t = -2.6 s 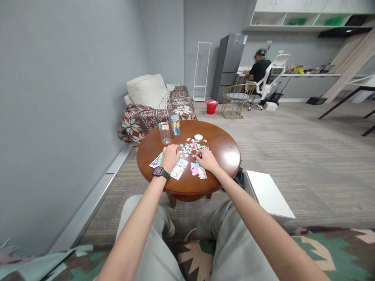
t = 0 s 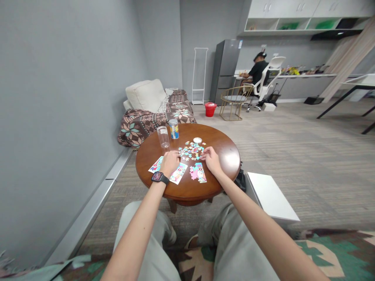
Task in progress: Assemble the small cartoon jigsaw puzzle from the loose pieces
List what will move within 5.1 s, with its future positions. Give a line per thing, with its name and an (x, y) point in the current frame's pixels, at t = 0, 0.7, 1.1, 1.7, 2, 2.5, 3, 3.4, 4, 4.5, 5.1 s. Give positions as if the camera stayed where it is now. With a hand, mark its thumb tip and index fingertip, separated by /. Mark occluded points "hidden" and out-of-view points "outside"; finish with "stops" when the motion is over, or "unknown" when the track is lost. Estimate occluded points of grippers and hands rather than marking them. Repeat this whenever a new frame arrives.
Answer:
small pink and blue jigsaw piece: hidden hidden (193, 151) (195, 151) (197, 168) (195, 171) (195, 174) (195, 174) (196, 172) (198, 170) (198, 170)
left hand: (176, 157)/(181, 158) (182, 159)/(187, 158) (181, 160)/(186, 158) (182, 159)/(187, 159) (182, 160)/(187, 159) (184, 163)/(187, 166) (190, 187)/(197, 181) (191, 188)/(198, 185) (191, 189)/(198, 183) stops
right hand: (207, 157)/(204, 153) (201, 157)/(195, 155) (193, 152)/(194, 153) (196, 155)/(195, 154) (198, 170)/(196, 171) (196, 174)/(195, 175) (197, 176)/(195, 178) (197, 176)/(194, 177) (198, 174)/(196, 175) (199, 171)/(198, 172) (200, 171)/(198, 172)

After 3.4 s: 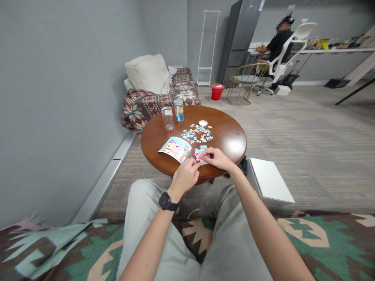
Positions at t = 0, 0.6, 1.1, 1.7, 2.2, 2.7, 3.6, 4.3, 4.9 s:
left hand: (194, 169)/(201, 166) (195, 169)/(202, 165) (196, 169)/(202, 164) (197, 170)/(203, 164) (197, 170)/(204, 163) (197, 170)/(204, 163) (183, 144)/(182, 145) (182, 137)/(181, 141) (186, 139)/(187, 135)
right hand: (201, 158)/(198, 159) (202, 156)/(200, 157) (204, 153)/(202, 154) (204, 153)/(202, 154) (203, 154)/(201, 156) (208, 148)/(206, 147) (210, 146)/(209, 145) (209, 147)/(208, 147) (209, 132)/(207, 125)

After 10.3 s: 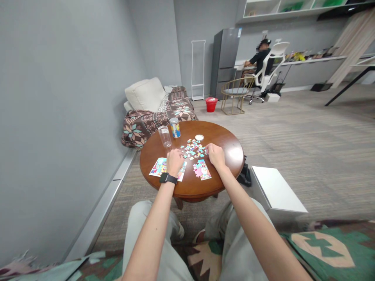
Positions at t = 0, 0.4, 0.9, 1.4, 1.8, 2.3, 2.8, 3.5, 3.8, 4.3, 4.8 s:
left hand: (180, 155)/(185, 157) (185, 157)/(191, 156) (187, 157)/(192, 158) (184, 156)/(189, 153) (182, 155)/(186, 156) (184, 155)/(188, 155) (184, 156)/(189, 156) (184, 155)/(188, 158) (184, 155)/(189, 157) (190, 159)/(195, 159) (186, 157)/(190, 156)
right hand: (211, 146)/(206, 152) (208, 148)/(204, 155) (207, 149)/(203, 156) (208, 146)/(204, 152) (209, 144)/(206, 151) (210, 145)/(206, 143) (211, 144)/(206, 144) (213, 142)/(207, 140) (214, 146)/(210, 139) (212, 149)/(207, 149) (209, 153)/(204, 150)

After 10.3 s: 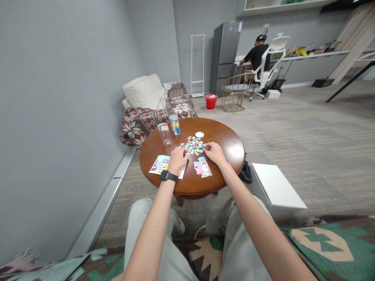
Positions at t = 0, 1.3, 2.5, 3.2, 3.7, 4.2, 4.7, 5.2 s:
right hand: (206, 150)/(203, 150) (208, 152)/(202, 148) (202, 151)/(202, 150) (209, 147)/(205, 146) (208, 147)/(206, 147) (209, 146)/(206, 147) (211, 144)/(211, 143) (212, 145)/(211, 144)

